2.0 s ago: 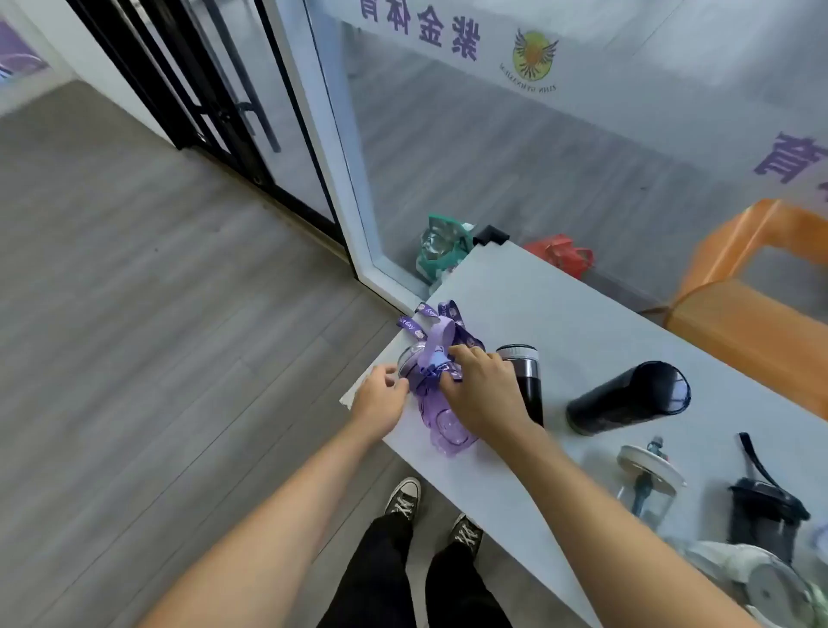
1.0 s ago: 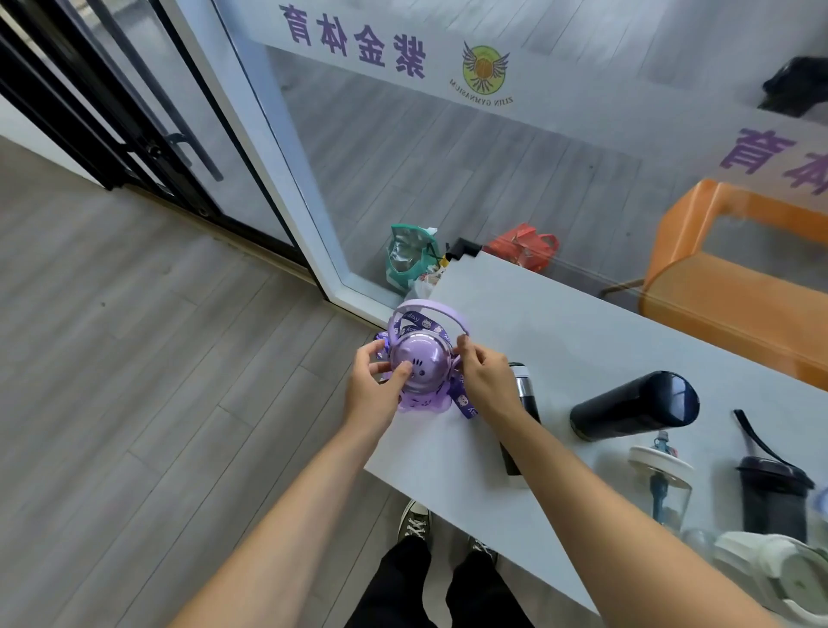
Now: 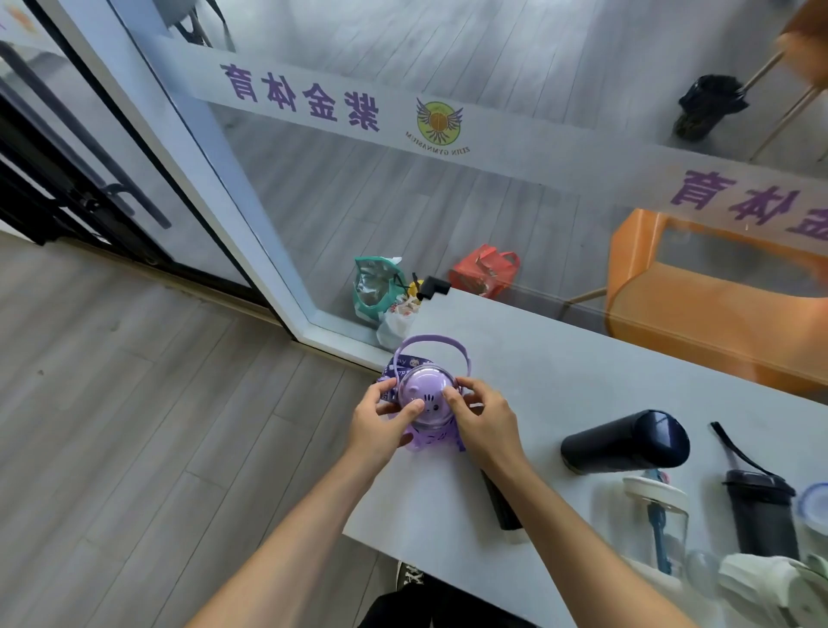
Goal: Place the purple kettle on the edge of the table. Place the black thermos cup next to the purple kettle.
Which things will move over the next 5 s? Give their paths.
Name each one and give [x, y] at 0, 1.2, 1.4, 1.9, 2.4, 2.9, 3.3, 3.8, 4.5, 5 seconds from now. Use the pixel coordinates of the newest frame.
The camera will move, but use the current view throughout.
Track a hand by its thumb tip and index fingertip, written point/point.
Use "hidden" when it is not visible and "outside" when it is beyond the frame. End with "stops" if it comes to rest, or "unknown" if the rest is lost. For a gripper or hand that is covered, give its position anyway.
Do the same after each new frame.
purple kettle with strap: [427, 401] [447, 317] [451, 314] [463, 294] stops
black thermos with silver band: [501, 501] [501, 501] [501, 501] [501, 501] [501, 501] [496, 473] [492, 468] [502, 491] [596, 333] [599, 319]
left hand: [419, 401]/[398, 381] [446, 312]/[428, 295] [449, 308]/[431, 293] [458, 283]/[445, 269] [445, 319]/[430, 305] [459, 455]/[473, 454] [456, 429]/[463, 420] [480, 461]/[471, 442] [567, 329]/[559, 319] [573, 314]/[571, 306]
right hand: [450, 388]/[454, 379] [468, 299]/[477, 295] [469, 295]/[479, 293] [481, 273]/[489, 274] [503, 320]/[517, 313] [497, 453]/[497, 446] [513, 426]/[504, 433] [522, 445]/[510, 457] [600, 319]/[591, 328] [604, 308]/[595, 316]

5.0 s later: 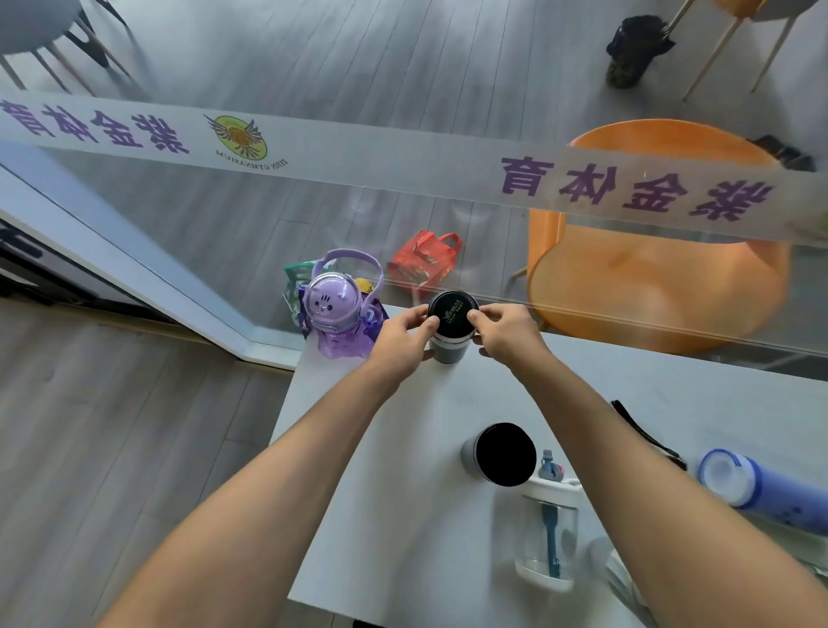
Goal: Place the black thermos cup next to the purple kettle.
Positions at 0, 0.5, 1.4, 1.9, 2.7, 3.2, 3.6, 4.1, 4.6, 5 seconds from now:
tall black thermos: [499, 454] [499, 454] [498, 459] [538, 405] [556, 345] [547, 339] [548, 339] [525, 331] stops
left hand: [434, 322]/[437, 310] [433, 316]/[442, 308] [493, 458]/[491, 446] [550, 402]/[544, 385] [559, 338]/[547, 320] [550, 333]/[538, 316] [481, 338]/[469, 285] [460, 335]/[458, 287] [502, 389]/[498, 341] [652, 551]/[653, 521]
right hand: [464, 311]/[466, 317] [471, 309]/[469, 327] [528, 446]/[511, 458] [570, 392]/[556, 391] [587, 329]/[574, 327] [581, 320]/[567, 320] [542, 353]/[567, 307] [520, 344]/[544, 302] [611, 385]/[627, 355] [719, 551]/[715, 539]

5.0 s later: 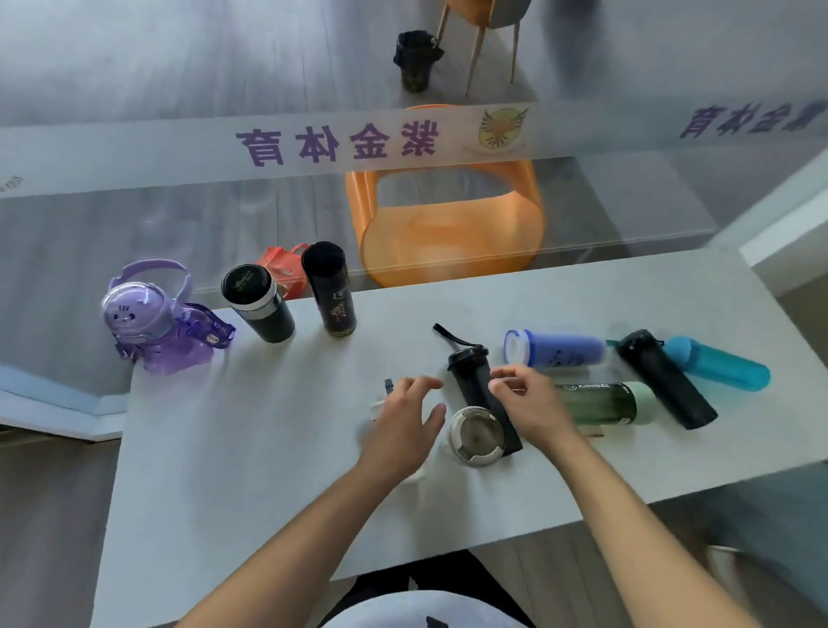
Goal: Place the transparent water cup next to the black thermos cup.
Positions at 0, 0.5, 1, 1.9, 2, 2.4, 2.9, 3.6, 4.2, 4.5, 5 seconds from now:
transparent cup with grey lid: [476, 435] [473, 434] [437, 331] [410, 289] stops
black sports bottle with strap: [480, 391] [480, 391] [480, 391] [480, 391] [480, 391] [480, 391] [485, 384] [503, 367] [499, 277] [498, 277] [490, 277]
left hand: [443, 403]/[444, 385] [472, 436]/[459, 423] [423, 334]/[414, 323] [391, 295]/[391, 284] [393, 294]/[393, 283] [416, 338]/[412, 333] [455, 356]/[453, 349] [506, 380]/[489, 366] [492, 279]/[481, 276] stops
right hand: [490, 387]/[489, 381] [493, 435]/[494, 432] [458, 322]/[456, 320] [430, 279]/[429, 281] [431, 276]/[430, 277] [474, 316]/[479, 321] [486, 328]/[487, 339] [514, 359]/[519, 363] [515, 257]/[508, 261] [512, 254]/[506, 258] [508, 255]/[498, 256]

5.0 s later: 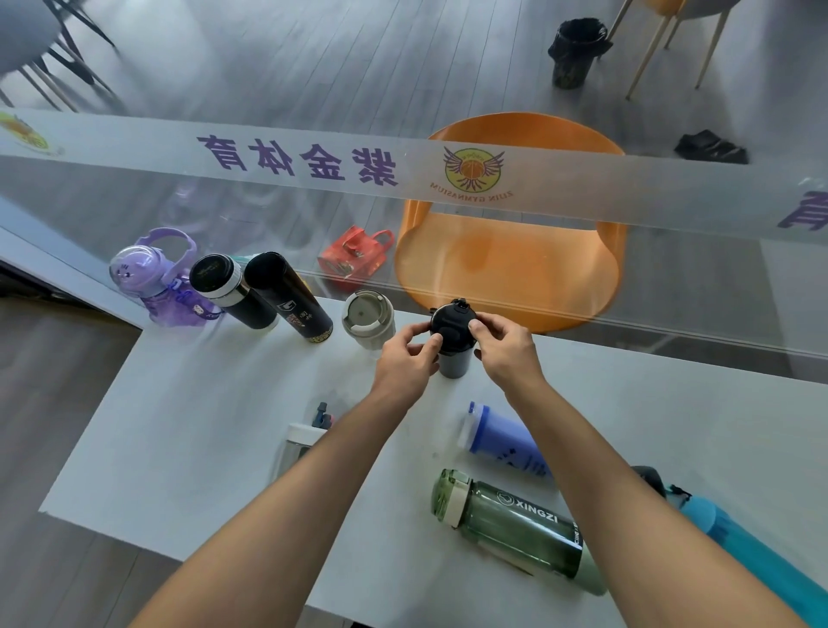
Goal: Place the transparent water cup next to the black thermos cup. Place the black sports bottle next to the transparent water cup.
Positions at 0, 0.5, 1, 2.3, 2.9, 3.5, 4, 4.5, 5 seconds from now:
white-lidded clear kettle with straw: [301, 443] [301, 443] [303, 461] [321, 461] [495, 408] [534, 354] [523, 357] stops
periwinkle blue water cup: [505, 439] [505, 439] [505, 439] [505, 439] [505, 439] [505, 439] [505, 439] [519, 444] [528, 443]
left hand: [438, 338]/[435, 329] [419, 363]/[415, 352] [295, 459]/[276, 437] [296, 470]/[303, 452] [471, 428]/[471, 401] [503, 387]/[511, 356] [499, 386]/[502, 354] [477, 416]/[473, 415] [500, 429]/[485, 412]
right hand: [474, 321]/[472, 316] [482, 319]/[486, 319] [343, 437]/[350, 445] [342, 464]/[340, 457] [530, 408]/[531, 405] [556, 357]/[554, 350] [546, 358]/[551, 353] [552, 457]/[555, 441] [528, 480]/[549, 440]

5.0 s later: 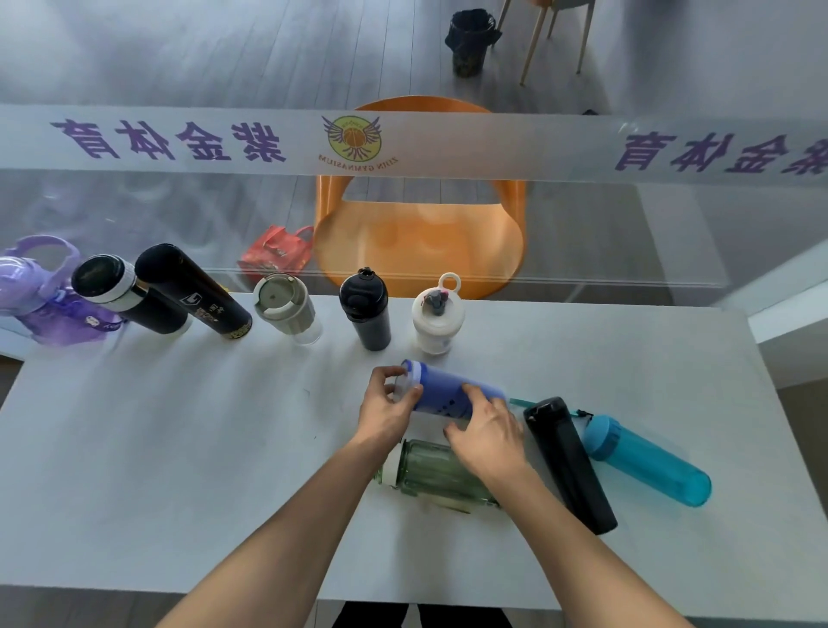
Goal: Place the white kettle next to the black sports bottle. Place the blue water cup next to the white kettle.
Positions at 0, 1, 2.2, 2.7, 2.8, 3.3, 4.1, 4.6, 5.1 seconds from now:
periwinkle blue water cup: [448, 392] [502, 365] [516, 315] stops
small black water cup: [571, 464] [571, 464] [571, 464] [578, 470] [570, 475] [580, 462] [621, 471] [619, 353] [611, 323]
left hand: [420, 383]/[406, 372] [490, 369]/[483, 358] [504, 370]/[498, 365] [536, 424]/[550, 426] [537, 428]/[552, 430] [548, 418]/[559, 415] [603, 463]/[605, 450] [606, 353]/[606, 342] [607, 321]/[600, 313]
right hand: [451, 424]/[467, 387] [525, 364]/[521, 363] [575, 370]/[573, 365] [563, 421]/[559, 420] [566, 426]/[560, 424] [601, 417]/[593, 413] [651, 458]/[643, 453] [648, 348]/[635, 346] [642, 310]/[630, 311]

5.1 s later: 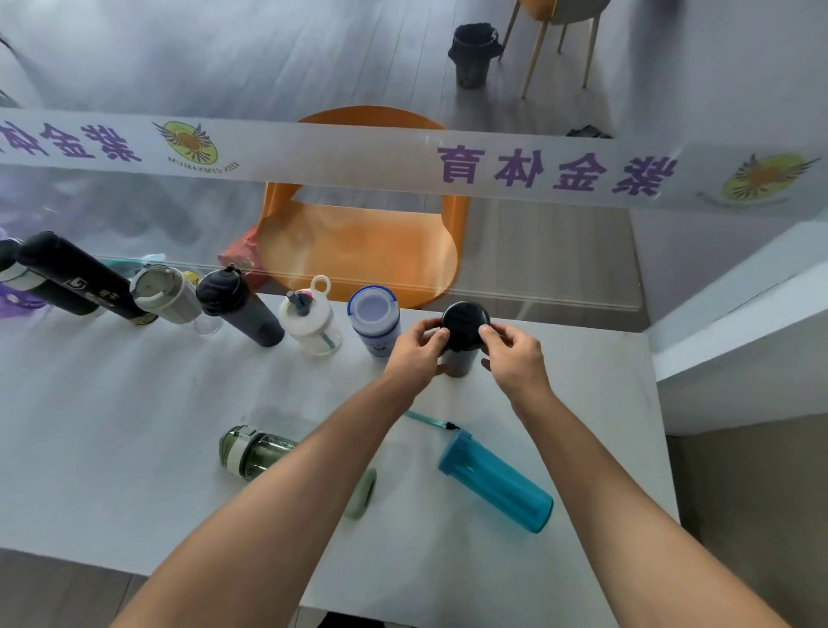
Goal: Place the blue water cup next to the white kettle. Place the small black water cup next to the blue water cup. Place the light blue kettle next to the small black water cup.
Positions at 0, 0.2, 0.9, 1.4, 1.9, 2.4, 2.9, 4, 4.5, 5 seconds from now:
light blue bottle: [495, 480] [495, 480] [482, 474] [462, 484] [475, 475] [524, 441] [541, 350] [526, 351] stops
green translucent bottle: [285, 464] [285, 464] [285, 464] [285, 464] [285, 464] [285, 464] [285, 464] [285, 464] [300, 469] [307, 450]
left hand: [444, 332]/[447, 324] [444, 329]/[448, 320] [448, 453]/[446, 472] [443, 445]/[446, 464] [464, 464]/[466, 442] [509, 443]/[505, 429] [519, 369]/[516, 350] [272, 449]/[285, 438] [222, 447]/[233, 438] [228, 425]/[244, 417]
right hand: [484, 325]/[486, 326] [483, 323]/[484, 324] [494, 482]/[505, 466] [455, 512]/[476, 490] [517, 470]/[506, 479] [551, 442]/[552, 437] [563, 349]/[561, 348] [340, 437]/[340, 435] [272, 472]/[288, 448] [277, 474]/[312, 425]

